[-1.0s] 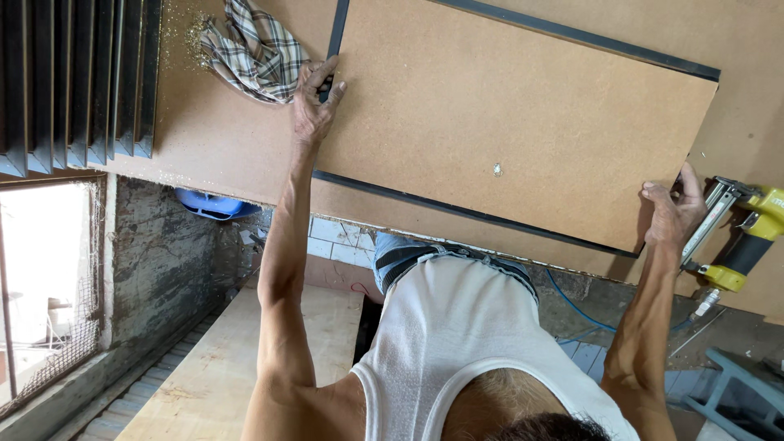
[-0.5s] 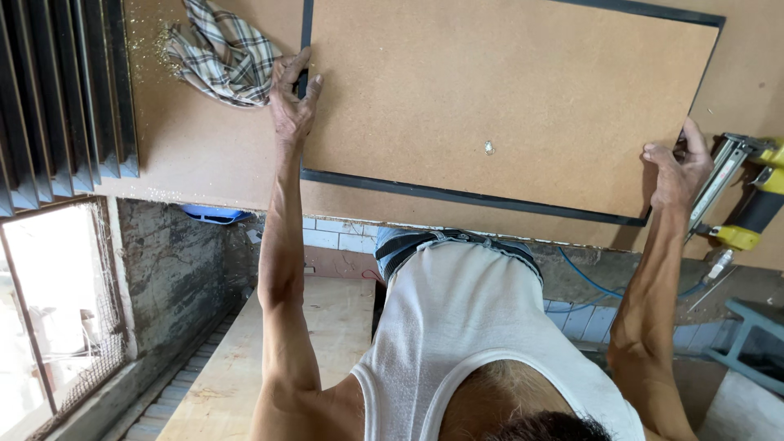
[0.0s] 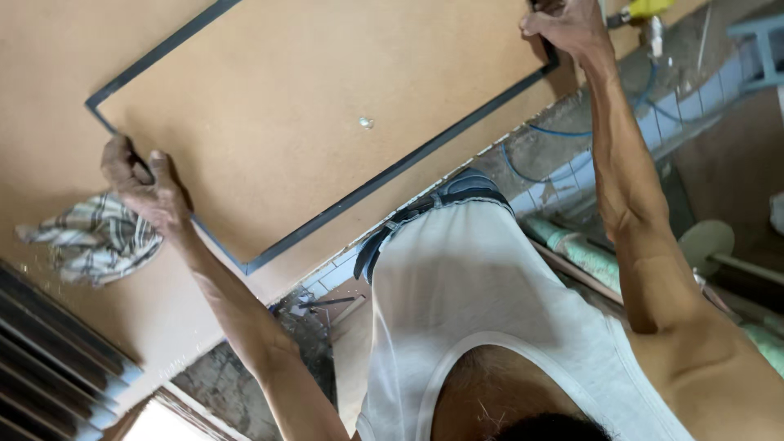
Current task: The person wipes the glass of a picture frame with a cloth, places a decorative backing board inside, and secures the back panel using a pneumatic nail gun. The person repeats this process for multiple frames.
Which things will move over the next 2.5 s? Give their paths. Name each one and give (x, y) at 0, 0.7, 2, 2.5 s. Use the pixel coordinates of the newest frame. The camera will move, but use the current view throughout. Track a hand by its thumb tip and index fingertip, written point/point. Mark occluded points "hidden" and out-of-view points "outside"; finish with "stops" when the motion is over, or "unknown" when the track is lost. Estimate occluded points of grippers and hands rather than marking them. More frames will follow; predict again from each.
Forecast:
brown fiberboard backing panel: (321, 104) (334, 94) (326, 69) (327, 68)
left hand: (154, 146)/(123, 135) (144, 118)/(120, 98) (286, 236)/(221, 236) (288, 236)/(228, 233)
right hand: (518, 20)/(530, 4) (541, 68)/(546, 42) outside outside

